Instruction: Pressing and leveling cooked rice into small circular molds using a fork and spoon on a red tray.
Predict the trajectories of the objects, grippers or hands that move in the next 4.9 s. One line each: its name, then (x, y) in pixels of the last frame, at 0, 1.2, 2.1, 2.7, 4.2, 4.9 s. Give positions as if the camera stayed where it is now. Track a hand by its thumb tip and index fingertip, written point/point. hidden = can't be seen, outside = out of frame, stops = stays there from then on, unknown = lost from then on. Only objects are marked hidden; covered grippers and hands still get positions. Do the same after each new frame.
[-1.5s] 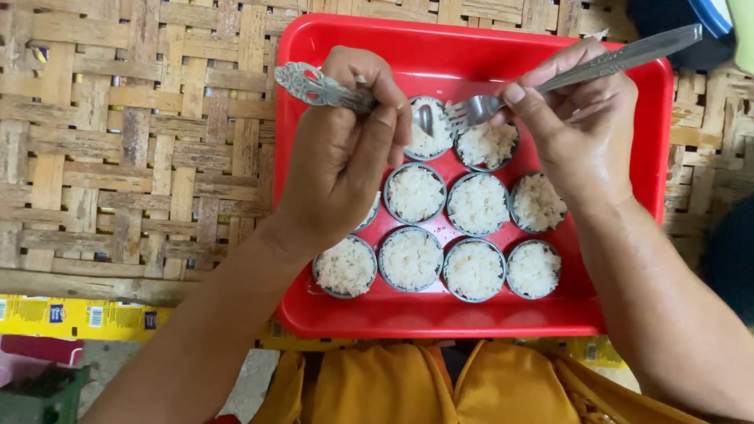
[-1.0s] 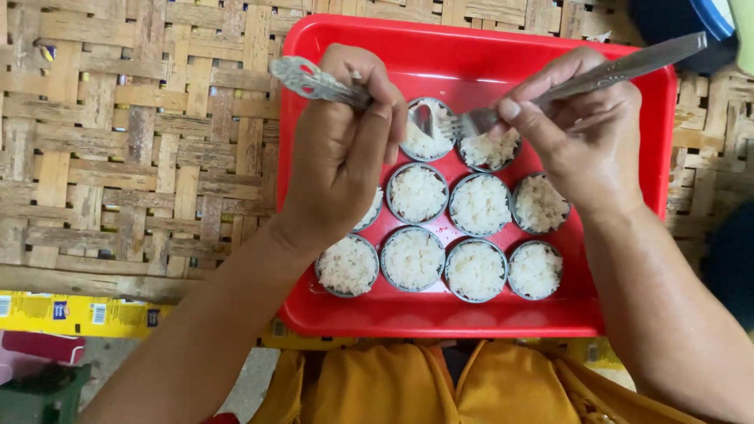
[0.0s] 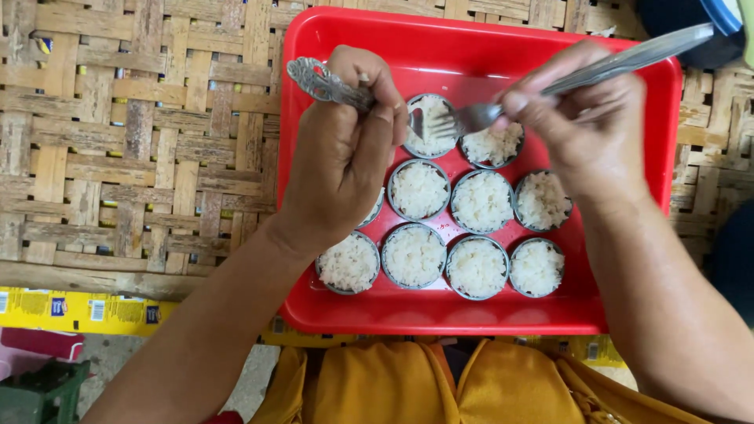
metal fork with ornate openwork handle: (357, 99) (298, 97) (334, 102) (329, 100) (435, 97) (425, 91)
metal fork with long straight handle: (574, 80) (542, 75) (560, 75) (549, 93) (620, 127) (605, 120)
left hand: (386, 102)/(392, 109) (339, 95)/(341, 101) (363, 107)/(372, 111) (358, 102)/(368, 106) (455, 108)/(465, 111) (446, 101)/(457, 103)
right hand: (502, 100)/(526, 91) (475, 82)/(504, 78) (485, 76)/(512, 79) (477, 107)/(499, 104) (543, 129)/(564, 132) (539, 121)/(562, 122)

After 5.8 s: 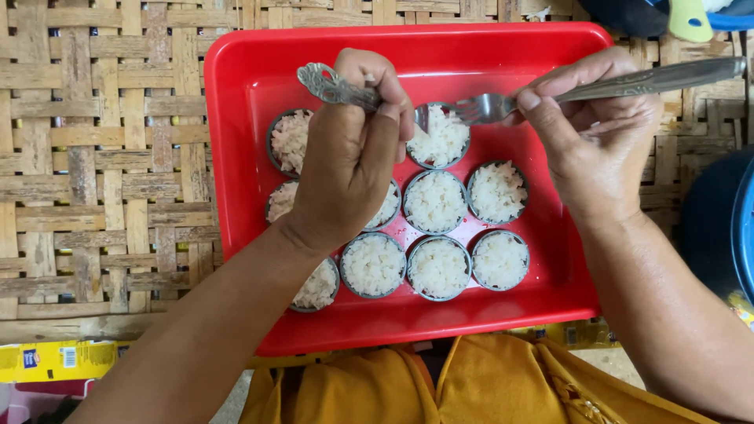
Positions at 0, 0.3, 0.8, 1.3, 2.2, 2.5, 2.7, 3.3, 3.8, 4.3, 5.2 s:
metal fork with ornate openwork handle: (364, 98) (364, 97) (373, 96) (369, 94) (365, 91) (367, 96) (385, 101) (384, 101) (377, 99) stops
metal fork with long straight handle: (596, 90) (574, 90) (575, 95) (588, 89) (599, 83) (590, 85) (606, 87) (590, 99) (591, 95) (585, 100) (576, 106)
left hand: (389, 102)/(398, 105) (392, 104)/(397, 105) (405, 96)/(408, 104) (398, 96)/(407, 100) (392, 94)/(400, 98) (403, 100)/(406, 101) (412, 105)/(420, 110) (412, 104)/(417, 109) (402, 103)/(408, 106) (402, 101)/(407, 104) (403, 109)/(412, 112)
right hand: (518, 89)/(555, 91) (502, 93)/(530, 95) (504, 101)/(530, 100) (514, 93)/(534, 92) (523, 90)/(551, 89) (515, 86)/(530, 98) (538, 83)/(567, 85) (516, 102)/(539, 100) (520, 100)/(549, 100) (514, 109)/(537, 108) (509, 118)/(534, 115)

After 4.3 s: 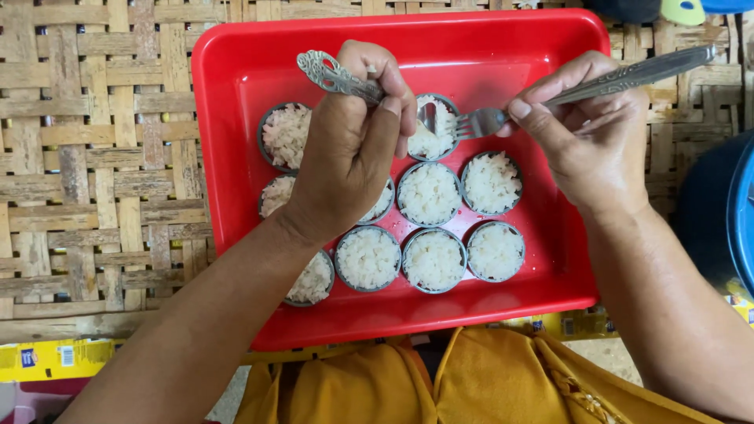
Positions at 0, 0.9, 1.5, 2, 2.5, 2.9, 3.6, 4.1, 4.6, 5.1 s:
metal fork with ornate openwork handle: (366, 90) (368, 95) (352, 90) (355, 91) (326, 86) (334, 84) (334, 83) (316, 80) (329, 84) (316, 81)
metal fork with long straight handle: (582, 92) (573, 98) (575, 100) (569, 101) (570, 101) (564, 108) (553, 113) (557, 118) (561, 116) (556, 112)
left hand: (394, 96)/(400, 99) (396, 104)/(405, 107) (381, 98)/(386, 100) (381, 99)/(390, 100) (358, 89)/(360, 93) (360, 98)/(368, 96) (359, 95)/(367, 93) (343, 87)/(349, 86) (355, 98)/(361, 99) (345, 89)/(347, 87)
right hand: (510, 102)/(534, 101) (505, 111)/(530, 108) (511, 111)/(538, 105) (504, 116)/(529, 109) (501, 112)/(527, 110) (496, 119)/(520, 119) (487, 125)/(508, 122) (496, 131)/(517, 125) (494, 126)/(520, 121) (488, 121)/(511, 121)

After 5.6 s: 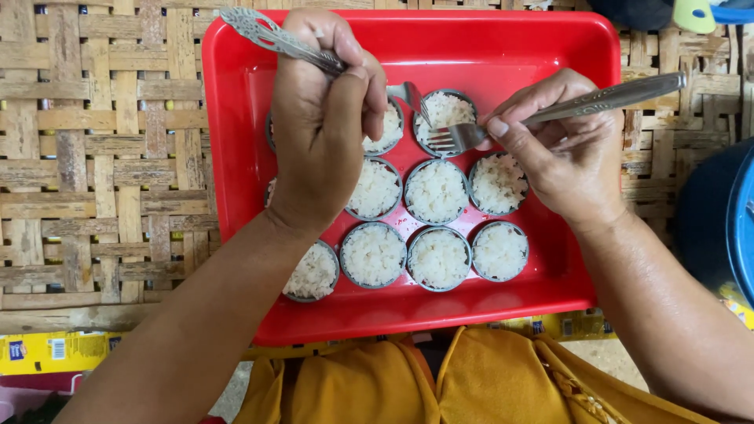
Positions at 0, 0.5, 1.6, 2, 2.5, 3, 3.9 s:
metal fork with ornate openwork handle: (326, 62) (333, 68) (348, 81) (359, 81) (321, 121) (264, 197) (238, 218)
metal fork with long straight handle: (555, 112) (556, 112) (571, 95) (573, 89) (590, 121) (503, 152) (486, 145)
left hand: (357, 67)/(352, 66) (362, 69)/(363, 77) (376, 87)/(382, 91) (385, 88)/(390, 92) (363, 127)/(364, 139) (299, 191)/(302, 196) (279, 203)/(275, 214)
right hand: (489, 122)/(512, 121) (489, 120)/(512, 120) (506, 98)/(534, 94) (510, 93)/(543, 85) (527, 119)/(561, 112) (446, 169)/(460, 161) (434, 164)/(447, 156)

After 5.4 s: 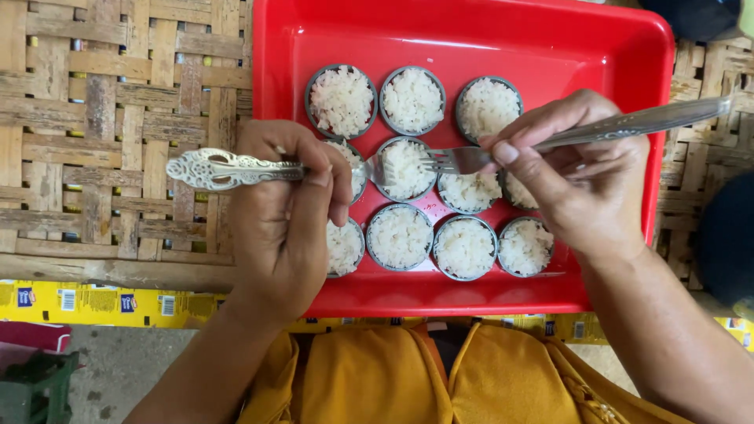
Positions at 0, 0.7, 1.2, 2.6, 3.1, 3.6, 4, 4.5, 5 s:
metal fork with ornate openwork handle: (278, 171) (290, 176) (281, 173) (283, 194) (285, 197) (275, 199) (280, 189) (258, 97) (322, 52)
metal fork with long straight handle: (569, 137) (543, 139) (551, 144) (501, 142) (476, 138) (493, 141) (508, 134) (584, 67) (600, 44)
left hand: (320, 162)/(316, 173) (325, 169)/(331, 177) (322, 163)/(322, 175) (318, 188)/(322, 191) (323, 184)/(324, 197) (316, 186)/(317, 196) (319, 176)/(319, 189) (314, 97)/(313, 107) (359, 61)/(366, 69)
right hand: (497, 150)/(512, 146) (477, 156)/(494, 151) (480, 159)/(497, 153) (432, 152)/(446, 138) (406, 149)/(407, 146) (414, 148)/(429, 141) (428, 140)/(441, 136) (516, 67)/(541, 46) (536, 47)/(552, 41)

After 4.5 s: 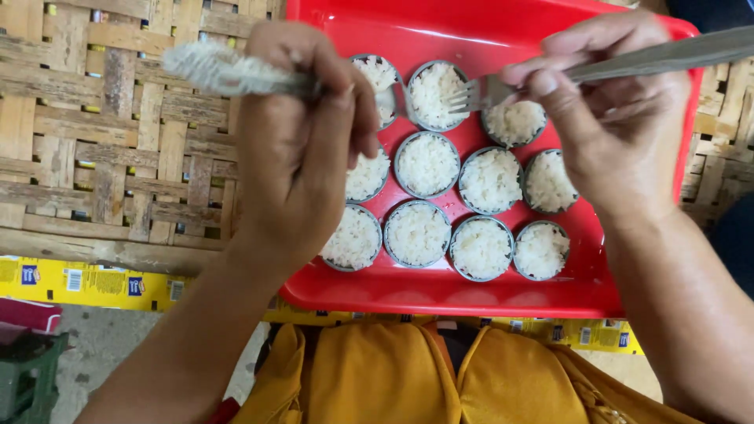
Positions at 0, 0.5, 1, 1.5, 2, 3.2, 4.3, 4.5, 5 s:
metal fork with ornate openwork handle: (291, 82) (352, 44) (348, 44) (382, 35) (370, 28) (357, 26) (336, 63) stops
metal fork with long straight handle: (601, 71) (615, 50) (610, 49) (619, 45) (614, 49) (605, 46) (593, 55) (569, 63) (576, 65)
left hand: (343, 86)/(343, 94) (387, 54)/(394, 62) (383, 53)/(391, 60) (410, 46)/(422, 54) (410, 35)/(418, 46) (392, 35)/(399, 41) (365, 71)/(376, 75) stops
right hand: (534, 69)/(560, 49) (552, 52)/(568, 46) (546, 51)/(564, 45) (554, 43)/(571, 37) (548, 52)/(562, 44) (540, 45)/(555, 38) (525, 43)/(543, 41) (505, 46)/(516, 54) (502, 54)/(525, 35)

